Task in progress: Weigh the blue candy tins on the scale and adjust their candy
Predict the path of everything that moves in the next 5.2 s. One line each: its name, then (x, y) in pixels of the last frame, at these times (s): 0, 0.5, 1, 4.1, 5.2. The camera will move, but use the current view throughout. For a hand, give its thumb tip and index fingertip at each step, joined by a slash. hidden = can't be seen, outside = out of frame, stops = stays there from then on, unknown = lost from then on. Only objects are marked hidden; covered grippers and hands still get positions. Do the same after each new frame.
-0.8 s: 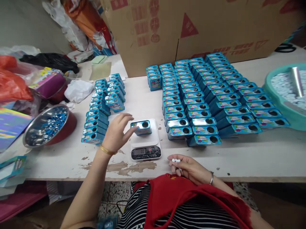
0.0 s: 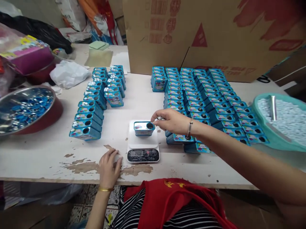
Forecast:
right hand: (154, 123)/(152, 124) (152, 126)/(147, 124) (154, 121)/(155, 123) (215, 93)/(212, 98) (155, 119)/(157, 118)

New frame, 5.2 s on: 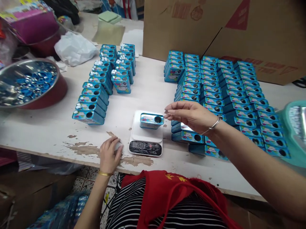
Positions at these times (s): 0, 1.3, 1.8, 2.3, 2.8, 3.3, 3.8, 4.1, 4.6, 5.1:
blue candy tin: (152, 121) (152, 121) (152, 121) (152, 121) (152, 121) (152, 121) (152, 121) (151, 119) (176, 75) (176, 75)
left hand: (122, 146)/(120, 140) (122, 146)/(120, 140) (121, 146)/(119, 139) (121, 144)/(119, 138) (121, 145)/(119, 139) (122, 145)/(120, 139) (132, 136)/(126, 122) (153, 125)/(153, 111) (135, 113)/(134, 101) (139, 117)/(139, 105)

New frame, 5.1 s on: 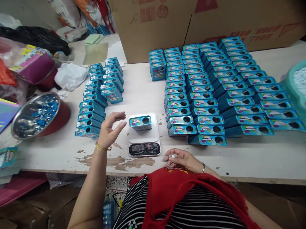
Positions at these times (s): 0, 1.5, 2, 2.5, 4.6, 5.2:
blue candy tin: (112, 95) (115, 98) (141, 123) stops
left hand: (126, 124)/(125, 113) (119, 100)/(117, 101) (145, 128)/(144, 121) (120, 149)/(119, 145) unknown
right hand: (169, 159)/(167, 156) (168, 154)/(166, 156) (171, 157)/(170, 160) (157, 138)/(161, 139) outside outside

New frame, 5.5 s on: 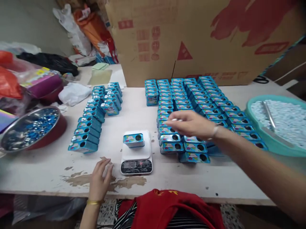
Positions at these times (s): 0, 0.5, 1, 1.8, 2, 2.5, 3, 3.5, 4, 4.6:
left hand: (113, 166)/(112, 160) (112, 176)/(113, 170) (114, 174)/(114, 170) stops
right hand: (167, 123)/(171, 127) (135, 140)/(137, 138) (135, 135)/(137, 137) (136, 138)/(132, 139) (136, 141)/(131, 141) (148, 130)/(144, 125) (130, 137)/(136, 138) (135, 136)/(131, 137) (142, 132)/(141, 127) (137, 139)/(126, 133)

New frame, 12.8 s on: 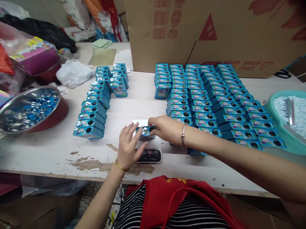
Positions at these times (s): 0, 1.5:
left hand: (146, 143)/(145, 129) (125, 138)/(124, 131)
right hand: (151, 132)/(149, 128) (153, 119)/(152, 121)

